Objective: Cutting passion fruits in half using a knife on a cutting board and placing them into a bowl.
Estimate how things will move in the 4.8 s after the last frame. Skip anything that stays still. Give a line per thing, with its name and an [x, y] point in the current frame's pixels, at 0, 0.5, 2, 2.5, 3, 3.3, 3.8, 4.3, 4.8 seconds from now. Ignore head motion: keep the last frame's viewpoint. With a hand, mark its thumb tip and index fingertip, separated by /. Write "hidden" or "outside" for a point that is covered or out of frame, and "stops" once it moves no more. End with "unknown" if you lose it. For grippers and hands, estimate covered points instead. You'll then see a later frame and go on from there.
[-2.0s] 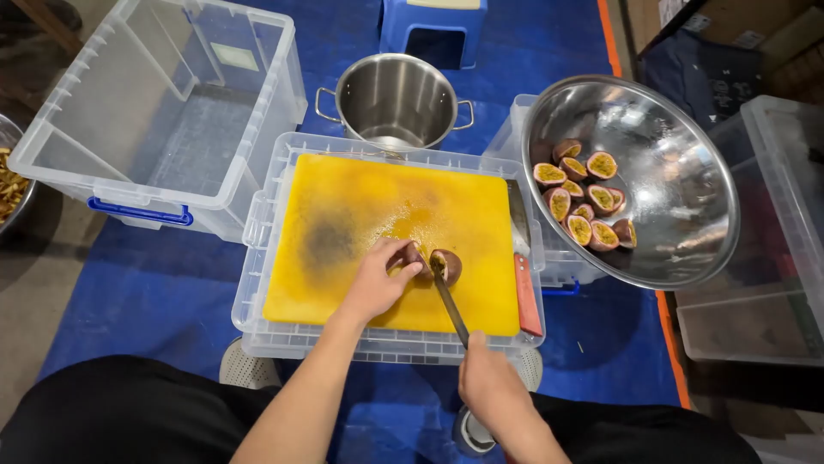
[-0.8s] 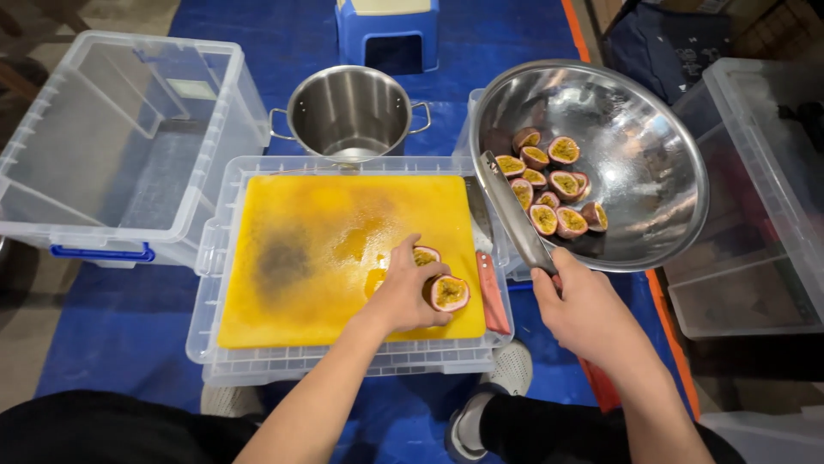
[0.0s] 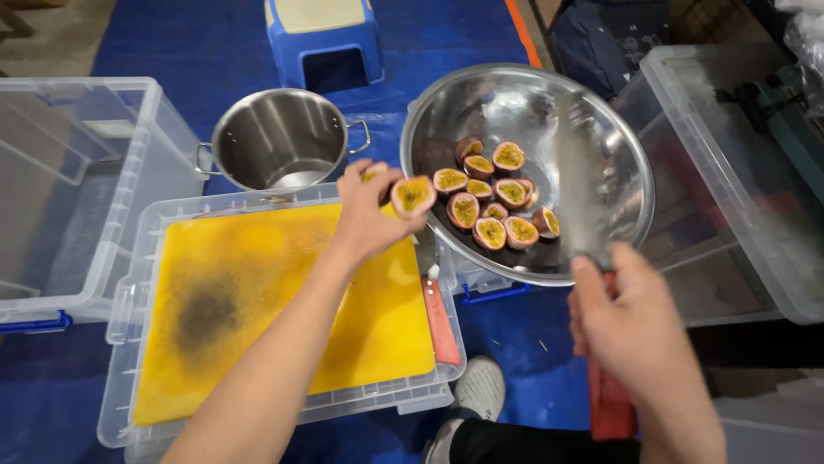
red-handled cleaver knife: [586, 219] [711, 184] hidden hidden [367, 215] [364, 286] [370, 335] [342, 339] [337, 340]
passion fruit half: [412, 196] [568, 247] hidden hidden hidden hidden hidden hidden hidden
passion fruit half: [373, 178] [548, 220] hidden hidden hidden hidden hidden hidden hidden
purple passion fruit: hidden hidden hidden outside outside [175, 316] [324, 315] [314, 314] [310, 315]
left hand: [422, 219]/[407, 186] [579, 262]/[542, 242] outside outside outside [170, 325]/[174, 288] [335, 329]/[334, 300] [320, 329]/[309, 299] [313, 327]/[307, 300]
right hand: [577, 262]/[580, 287] [674, 230]/[668, 250] unknown

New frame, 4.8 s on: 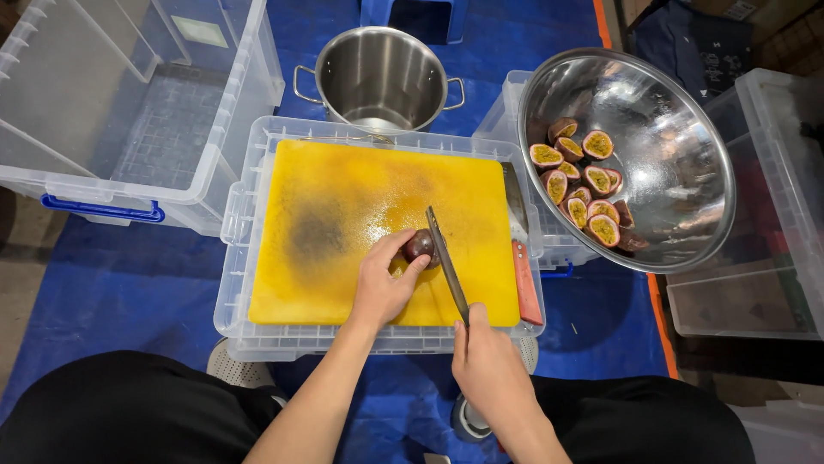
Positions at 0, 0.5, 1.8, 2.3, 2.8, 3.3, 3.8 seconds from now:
red-handled cleaver knife: [451, 273] [440, 254] [424, 259] [435, 292] [510, 235] [760, 184] outside
purple passion fruit: [421, 247] [420, 244] [424, 253] [404, 250] [421, 278] [488, 317] [675, 190]
passion fruit half: hidden hidden hidden [468, 281] [468, 281] [511, 271] [703, 134]
left hand: [425, 258]/[417, 234] [422, 256]/[413, 230] [424, 268]/[416, 242] [407, 267]/[393, 228] [434, 309]/[416, 265] [494, 342]/[479, 310] [699, 210]/[663, 182]
right hand: [456, 326]/[464, 331] [452, 307]/[457, 310] [439, 307]/[439, 311] [447, 338]/[451, 345] [518, 278]/[516, 289] [730, 218]/[732, 234] outside

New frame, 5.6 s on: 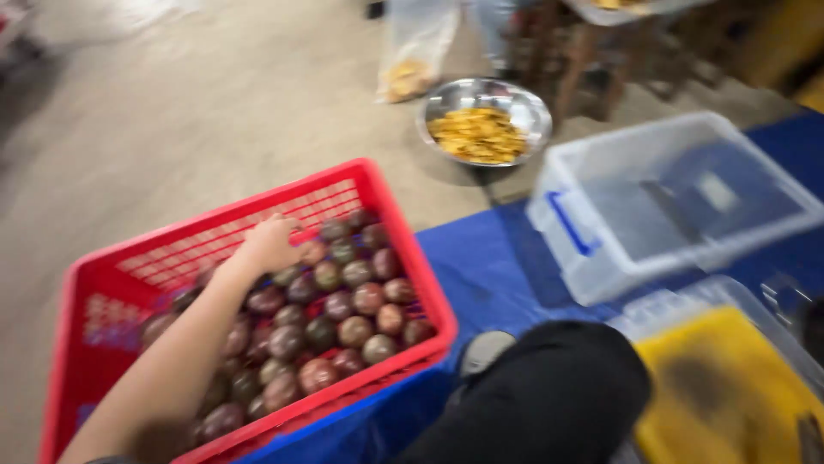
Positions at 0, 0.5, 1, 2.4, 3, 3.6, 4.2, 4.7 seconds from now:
purple passion fruit: hidden [252, 270] [451, 179] outside outside outside outside outside
left hand: [315, 247]/[306, 231] [263, 281]/[231, 262] [460, 204]/[444, 168] outside outside outside outside outside

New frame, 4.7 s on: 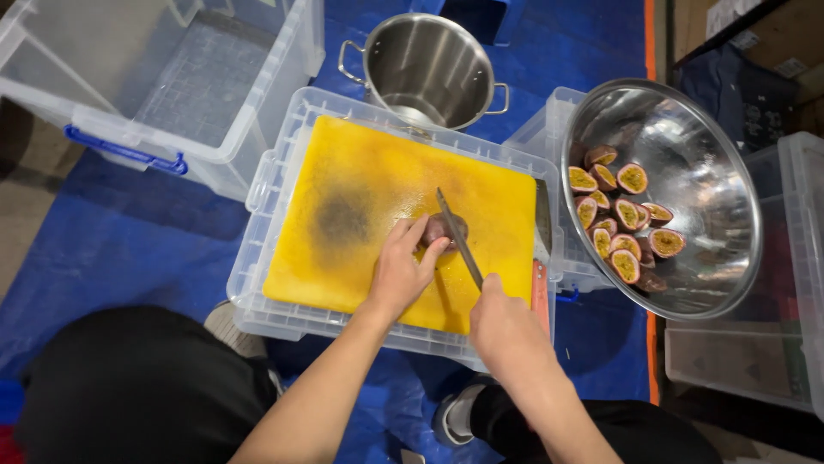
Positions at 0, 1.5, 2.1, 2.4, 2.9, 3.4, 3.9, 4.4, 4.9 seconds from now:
red-handled cleaver knife: [462, 242] [437, 211] [440, 222] [443, 240] [452, 248] [450, 246] [451, 251] [446, 253] [462, 270]
purple passion fruit: [444, 232] [440, 223] [444, 238] [447, 255] [458, 264] [456, 267] [455, 264] [456, 264] [441, 269]
left hand: [442, 242]/[433, 221] [438, 226]/[419, 215] [444, 249]/[423, 222] [449, 267]/[428, 238] [455, 276]/[443, 255] [455, 288]/[442, 253] [460, 275]/[439, 248] [459, 278]/[439, 249] [455, 295]/[436, 251]
right hand: [486, 308]/[487, 308] [456, 265]/[456, 268] [454, 275]/[453, 280] [462, 292]/[461, 297] [467, 305]/[471, 306] [464, 304]/[463, 309] [465, 299]/[466, 311] [464, 304]/[462, 310] [475, 312]/[481, 319]

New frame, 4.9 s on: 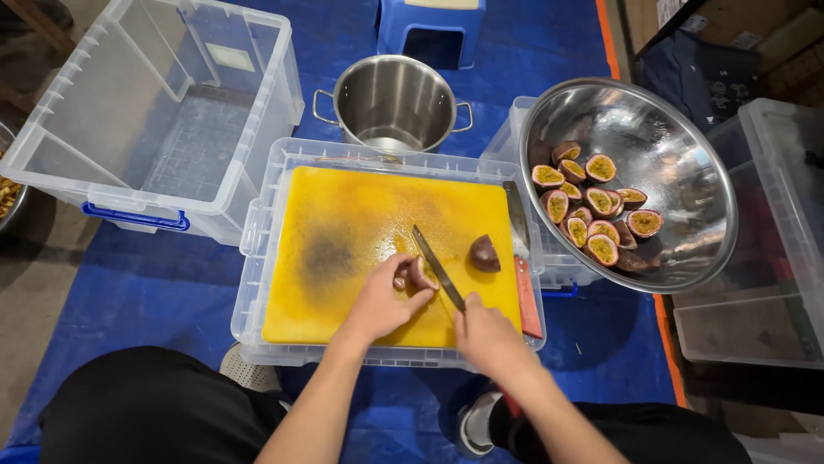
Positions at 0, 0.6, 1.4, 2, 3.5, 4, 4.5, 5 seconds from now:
red-handled cleaver knife: [442, 273] [619, 176] outside outside hidden hidden [526, 269] [471, 303]
purple passion fruit: [420, 275] [481, 308] [617, 196] [640, 217] hidden hidden hidden hidden
passion fruit half: [484, 254] [484, 254] [583, 158] [570, 174] hidden hidden hidden hidden
purple passion fruit: hidden hidden hidden hidden outside [338, 276] [458, 267] [445, 259]
left hand: [435, 296]/[414, 259] [478, 342]/[483, 289] [627, 220]/[609, 199] [645, 229]/[626, 171] outside [368, 322]/[342, 237] [462, 281]/[462, 251] [447, 278]/[433, 245]
right hand: [458, 310]/[467, 317] [611, 221]/[619, 246] outside outside unknown

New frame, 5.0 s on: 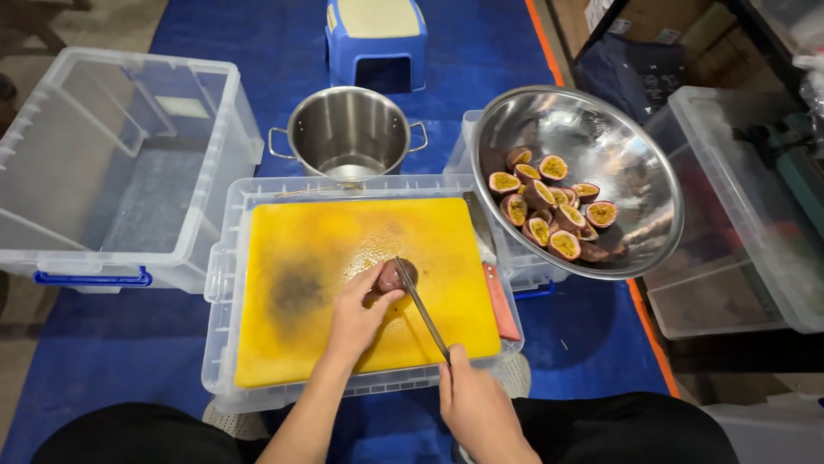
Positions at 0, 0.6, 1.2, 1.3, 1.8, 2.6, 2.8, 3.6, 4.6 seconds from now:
red-handled cleaver knife: [425, 316] [419, 301] [399, 271] [396, 266] [383, 263] [375, 255] [380, 264] [412, 313] [566, 177]
purple passion fruit: [397, 276] [393, 272] [384, 265] [384, 264] [385, 268] [385, 269] [385, 270] [371, 275] [440, 308]
passion fruit half: hidden hidden hidden hidden hidden hidden hidden [402, 273] [427, 260]
left hand: [400, 295]/[383, 263] [392, 286]/[385, 261] [379, 271]/[375, 255] [379, 270]/[374, 255] [389, 281]/[372, 260] [390, 286]/[372, 262] [387, 281]/[369, 259] [385, 286]/[361, 259] [452, 335]/[440, 291]
right hand: [441, 370]/[450, 373] [437, 359]/[444, 365] [430, 317]/[434, 319] [425, 310]/[430, 313] [407, 308]/[414, 307] [399, 301]/[405, 302] [402, 308]/[406, 311] [430, 354]/[437, 357] [570, 231]/[578, 261]

